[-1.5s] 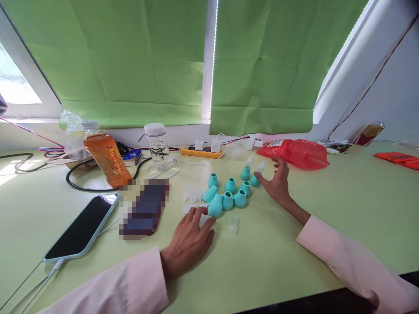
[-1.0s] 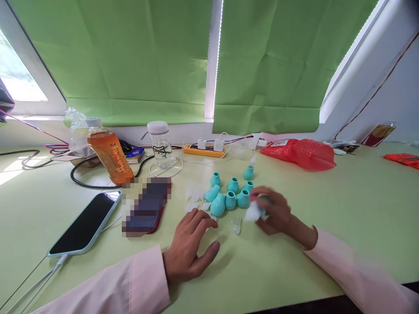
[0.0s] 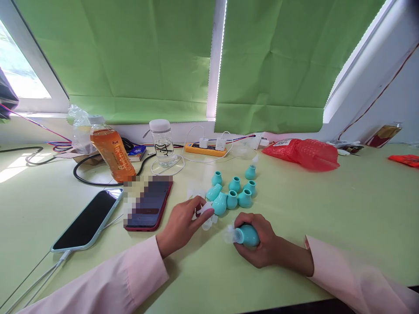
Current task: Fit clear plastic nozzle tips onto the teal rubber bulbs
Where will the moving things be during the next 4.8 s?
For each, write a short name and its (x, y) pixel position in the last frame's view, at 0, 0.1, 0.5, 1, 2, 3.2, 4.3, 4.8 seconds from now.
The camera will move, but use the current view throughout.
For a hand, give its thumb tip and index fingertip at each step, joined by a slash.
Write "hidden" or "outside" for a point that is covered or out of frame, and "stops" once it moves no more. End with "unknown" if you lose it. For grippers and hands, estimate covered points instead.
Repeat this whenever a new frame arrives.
teal rubber bulb: (248, 235) (248, 233) (239, 235) (237, 246) (243, 228) (241, 265) (262, 185) (261, 186)
clear plastic nozzle collar: (234, 235) (233, 230) (232, 219) (226, 222) (233, 213) (219, 259) (215, 224) hidden
left hand: (212, 209)/(206, 212) (206, 207)/(204, 198) (221, 229)/(221, 211) (219, 228)/(225, 231) (201, 204)/(206, 200) (233, 246)/(213, 262) (216, 237)/(227, 226) (215, 237)/(225, 228)
right hand: (240, 239)/(236, 228) (237, 237)/(237, 227) (237, 232)/(226, 225) (233, 230)/(219, 235) (234, 227)/(231, 218) (231, 276)/(236, 270) (259, 181)/(259, 178) (253, 173)/(249, 164)

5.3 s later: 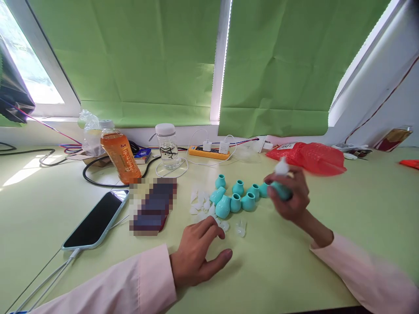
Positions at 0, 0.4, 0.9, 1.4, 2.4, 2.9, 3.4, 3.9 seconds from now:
teal rubber bulb: (280, 190) (245, 250) (248, 229) (236, 247) (242, 251) (251, 234) (238, 249) (255, 278)
translucent nozzle tip: (283, 164) (223, 249) (206, 204) hidden hidden hidden hidden hidden
clear plastic nozzle collar: (281, 173) (232, 248) (233, 214) (225, 222) (227, 222) (233, 212) (224, 239) (211, 244)
left hand: (226, 250)/(224, 240) (227, 230)/(216, 257) (208, 206)/(207, 197) (225, 230)/(224, 230) (219, 228)/(225, 231) (213, 207)/(214, 213) (215, 219)/(215, 217) (221, 224)/(207, 257)
right hand: (264, 198)/(258, 191) (246, 258)/(227, 261) (240, 232)/(238, 216) (231, 228)/(220, 229) (232, 225)/(226, 234) (239, 214)/(233, 224) (225, 249)/(226, 248) (243, 289)/(231, 272)

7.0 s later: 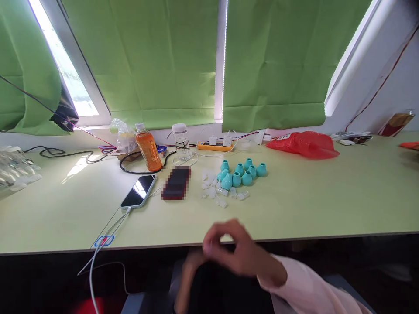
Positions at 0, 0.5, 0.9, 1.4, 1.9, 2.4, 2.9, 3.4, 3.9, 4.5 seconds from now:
right hand: (210, 237)/(208, 237) (249, 120)/(249, 122) (263, 110)/(260, 117) (224, 201)/(224, 199) (225, 194)/(223, 192) (224, 194)/(223, 193) (224, 194)/(222, 192) (224, 195)/(220, 191) (229, 194)/(223, 191) (227, 194)/(224, 192)

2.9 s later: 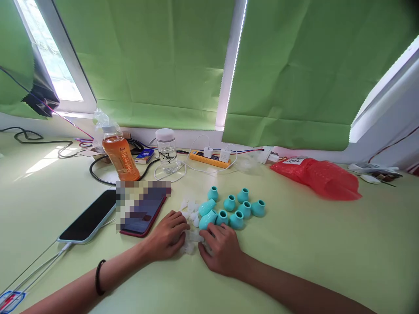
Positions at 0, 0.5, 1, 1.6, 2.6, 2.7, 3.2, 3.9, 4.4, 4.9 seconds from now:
clear plastic nozzle collar: hidden hidden hidden hidden (207, 238) (206, 238) (198, 244) (200, 246) (199, 243) (199, 242)
left hand: (185, 235)/(192, 234) (186, 229)/(193, 226) (186, 245)/(194, 232) (186, 233)/(194, 226) (195, 233)/(200, 229) (196, 232)/(200, 229) (192, 234)/(195, 234) (198, 252)/(203, 244) (198, 251)/(200, 246) (195, 250)/(202, 248)
right hand: (202, 243)/(200, 238) (201, 245)/(197, 238) (208, 245)/(202, 239) (206, 246)/(201, 243) (207, 240)/(203, 237) (206, 241)/(205, 239) (199, 244)/(209, 248) (203, 241)/(208, 245) stops

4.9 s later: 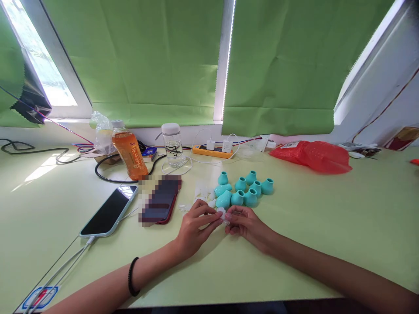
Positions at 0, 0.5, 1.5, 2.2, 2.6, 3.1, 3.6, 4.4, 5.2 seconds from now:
teal rubber bulb: (237, 199) (237, 199) (237, 199) (238, 199) (237, 197) (239, 217) (238, 222) (238, 224) (237, 225)
clear plastic nozzle collar: (223, 215) (226, 215) (229, 217) (219, 211) (216, 205) (218, 213) (220, 215) (220, 217) (221, 222)
left hand: (221, 221)/(227, 217) (220, 220)/(229, 214) (230, 232)/(231, 213) (219, 220)/(219, 206) (215, 212)/(214, 199) (214, 219)/(216, 207) (219, 215)/(219, 210) (222, 218)/(223, 218) (224, 225)/(225, 220)
right hand: (227, 216)/(229, 218) (227, 215)/(226, 207) (227, 219)/(237, 213) (236, 199)/(239, 191) (239, 201)/(244, 195) (227, 220)/(231, 210) (230, 223)/(228, 215) (234, 224)/(231, 221) (229, 243)/(226, 226)

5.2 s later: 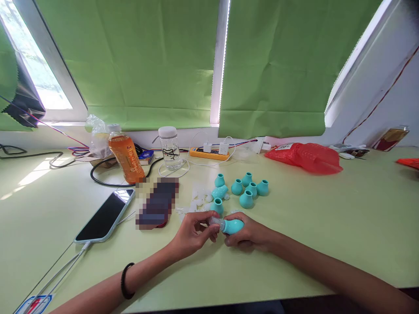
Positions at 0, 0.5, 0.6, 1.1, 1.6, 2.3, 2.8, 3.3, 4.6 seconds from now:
teal rubber bulb: (234, 227) (237, 227) (238, 225) (239, 226) (237, 225) (240, 231) (242, 227) (241, 229) (239, 235)
clear plastic nozzle collar: (217, 224) (220, 215) (222, 214) (225, 215) (224, 216) (220, 226) (222, 222) (220, 223) (220, 227)
translucent nozzle tip: hidden hidden hidden hidden (200, 204) (206, 221) (211, 223) (209, 220) (209, 224)
left hand: (221, 227)/(222, 222) (207, 212)/(211, 198) (201, 206)/(207, 199) (188, 204)/(197, 201) (200, 206)/(202, 202) (210, 227)/(209, 218) (212, 225)/(212, 218) (210, 224)/(212, 215) (214, 230)/(218, 229)
right hand: (226, 244)/(222, 228) (225, 217)/(227, 224) (227, 216)/(229, 224) (231, 217)/(229, 222) (228, 218)/(228, 223) (227, 236)/(226, 224) (228, 233)/(228, 222) (228, 235)/(228, 223) (223, 233)/(228, 233)

